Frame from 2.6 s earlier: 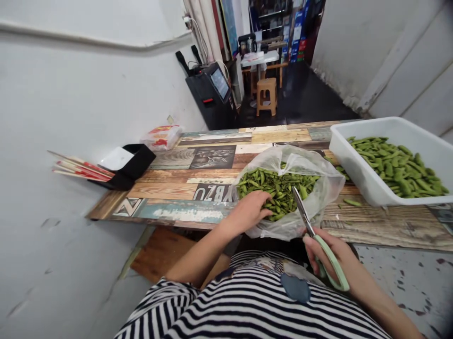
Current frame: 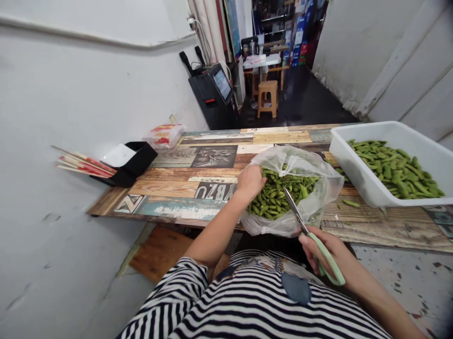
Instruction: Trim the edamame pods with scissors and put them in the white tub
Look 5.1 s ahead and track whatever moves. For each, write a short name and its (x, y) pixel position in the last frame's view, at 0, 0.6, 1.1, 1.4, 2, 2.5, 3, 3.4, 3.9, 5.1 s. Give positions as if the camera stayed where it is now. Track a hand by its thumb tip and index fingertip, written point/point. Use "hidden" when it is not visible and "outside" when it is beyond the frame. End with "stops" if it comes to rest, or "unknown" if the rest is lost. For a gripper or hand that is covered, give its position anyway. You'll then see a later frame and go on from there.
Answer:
scissors with pale green handles: (309, 234) (311, 233) (308, 233) (309, 239) (315, 238) (318, 243) (323, 242) (316, 237) stops
handful of green edamame pods: hidden (280, 194) (281, 200) (279, 197) (262, 192) (267, 198) (273, 203) (277, 208) (278, 211) hidden
left hand: (266, 180)/(262, 179) (281, 196)/(281, 200) (285, 205)/(280, 208) (286, 196)/(277, 196) (269, 188)/(264, 188) (275, 200)/(277, 200) (284, 198)/(281, 201) (287, 198)/(283, 206) (289, 207)/(282, 215) (252, 183)/(255, 181)
right hand: (296, 237)/(299, 246) (298, 235)/(307, 252) (293, 236)/(305, 249) (300, 235)/(305, 258) (301, 236)/(300, 242) (305, 241)/(301, 243) (309, 240)/(303, 241) (303, 239)/(303, 249) (296, 239)/(307, 250) (301, 233)/(301, 244)

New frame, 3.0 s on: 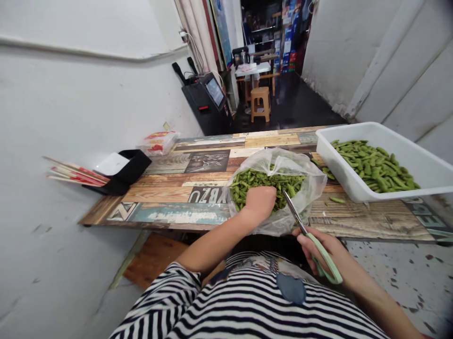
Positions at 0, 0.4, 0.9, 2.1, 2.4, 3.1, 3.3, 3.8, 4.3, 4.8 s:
scissors with pale green handles: (309, 236) (302, 232) (297, 231) stops
handful of green edamame pods: (261, 202) (266, 207) (265, 209) hidden hidden (270, 194) stops
left hand: (274, 197)/(271, 200) (274, 197)/(271, 205) (276, 205)/(270, 213) (243, 184)/(246, 182) (253, 185)/(252, 185) (272, 199)/(269, 199) (275, 199)/(267, 202) (280, 206)/(271, 208) (278, 205)/(267, 204) (276, 186)/(263, 191)
right hand: (295, 235)/(291, 237) (289, 235)/(291, 245) (283, 235)/(294, 245) (287, 229)/(289, 240) (287, 232)/(291, 245) (284, 235)/(287, 241) (285, 235)/(284, 237) (286, 237)/(283, 224) (288, 236)/(291, 240) (286, 229)/(293, 249)

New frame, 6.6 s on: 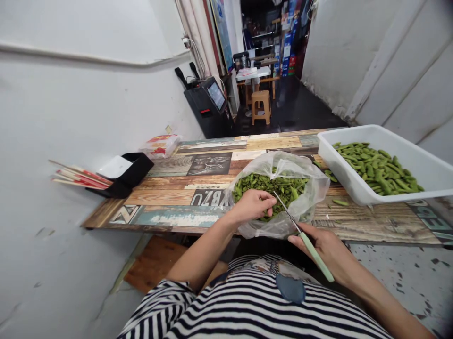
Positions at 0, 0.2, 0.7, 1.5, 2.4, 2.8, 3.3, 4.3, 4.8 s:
scissors with pale green handles: (302, 234) (304, 232) (300, 233) (319, 246) (309, 226) (310, 228) (306, 233) (301, 233) (299, 234)
left hand: (280, 201)/(276, 207) (278, 199)/(274, 200) (284, 200)/(276, 201) (393, 127)/(388, 115) (267, 163)/(265, 163) (252, 172)/(250, 169) (270, 187)/(271, 186) (284, 204)/(279, 209) (284, 200)/(274, 202)
right hand: (290, 239)/(292, 242) (291, 236)/(296, 247) (288, 235)/(298, 251) (310, 247)/(305, 250) (295, 230)/(302, 239) (297, 232)/(297, 231) (296, 236)/(291, 232) (287, 237)/(292, 247) (292, 231)/(297, 254)

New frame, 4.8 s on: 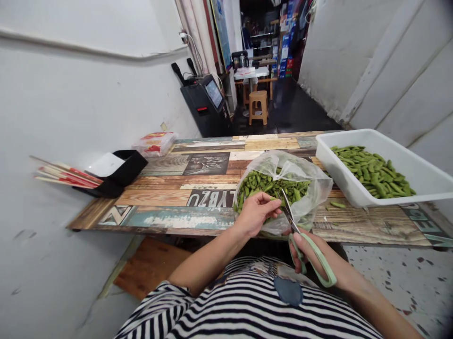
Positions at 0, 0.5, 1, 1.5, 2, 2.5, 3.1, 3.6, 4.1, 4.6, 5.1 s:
handful of green edamame pods: (274, 210) (260, 185) (275, 199) (276, 201) (268, 203) (271, 202) (275, 202) (272, 202) (274, 205) (264, 191) (270, 199)
left hand: (284, 202)/(273, 203) (264, 189)/(264, 185) (282, 201)/(280, 201) (281, 198)/(277, 194) (275, 196)/(268, 193) (271, 201)/(275, 200) (278, 204)/(279, 204) (280, 196)/(275, 195) (281, 193)/(272, 196) (268, 185)/(265, 185) (272, 211)/(269, 210)
right hand: (292, 234)/(296, 257) (294, 232)/(297, 259) (292, 234)/(299, 249) (296, 231)/(299, 255) (291, 232)/(295, 243) (296, 233)/(298, 251) (290, 240)/(293, 249) (298, 232)/(298, 255) (294, 231)/(297, 251) (293, 232)/(290, 236) (295, 239)/(288, 239)

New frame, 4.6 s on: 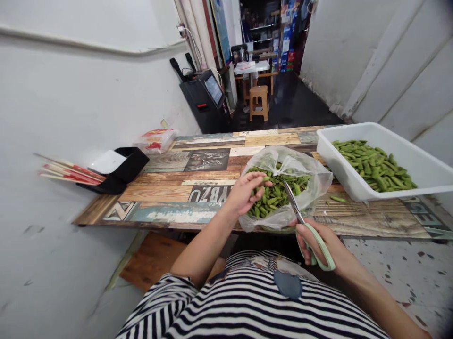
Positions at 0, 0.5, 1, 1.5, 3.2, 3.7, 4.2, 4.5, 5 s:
scissors with pale green handles: (303, 225) (304, 230) (304, 233) (300, 233) (312, 245) (317, 232) (303, 235) (302, 233) (307, 230)
handful of green edamame pods: (263, 186) (269, 194) (275, 201) (275, 200) hidden hidden hidden hidden hidden
handful of green edamame pods: hidden hidden hidden hidden hidden hidden (272, 186) (272, 195) (268, 202)
left hand: (268, 179)/(264, 180) (272, 205)/(269, 204) (277, 201)/(273, 203) (282, 201)/(280, 204) unknown
right hand: (292, 225)/(290, 230) (294, 232)/(288, 233) (292, 237)/(290, 241) (288, 239)/(288, 237) (303, 243)/(297, 248) (308, 230)/(300, 231) (291, 232)/(287, 235) (291, 235)/(288, 236) (296, 229)/(291, 227)

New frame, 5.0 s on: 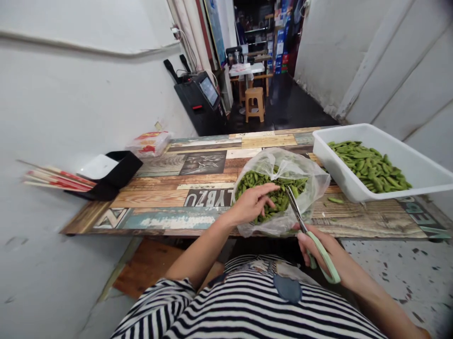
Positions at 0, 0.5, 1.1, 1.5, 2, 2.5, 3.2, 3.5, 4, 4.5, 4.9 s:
scissors with pale green handles: (306, 234) (303, 238) (302, 235) (300, 237) (299, 234) (299, 234) (296, 232) (297, 233) (300, 238) (298, 230) (300, 230)
handful of green edamame pods: (266, 205) (268, 208) (270, 212) (272, 210) (270, 213) (271, 204) (272, 213) (272, 209) (271, 201) (270, 194) (273, 196)
left hand: (268, 196)/(279, 191) (268, 198)/(269, 199) (286, 202)/(279, 205) (285, 204)/(276, 212) (285, 209)/(277, 210) (278, 197)/(275, 196) (281, 199)/(274, 203) (267, 193)/(263, 193) (256, 177)/(255, 179) (269, 196)/(270, 194) (279, 197)/(271, 203)
right hand: (295, 233)/(289, 230) (292, 238)/(287, 236) (290, 239)/(289, 242) (292, 239)/(287, 248) (287, 236)/(287, 245) (289, 234)/(294, 253) (284, 235)/(291, 251) (285, 235)/(287, 244) (289, 238)/(284, 239) (287, 236)/(290, 245) (288, 233)/(288, 238)

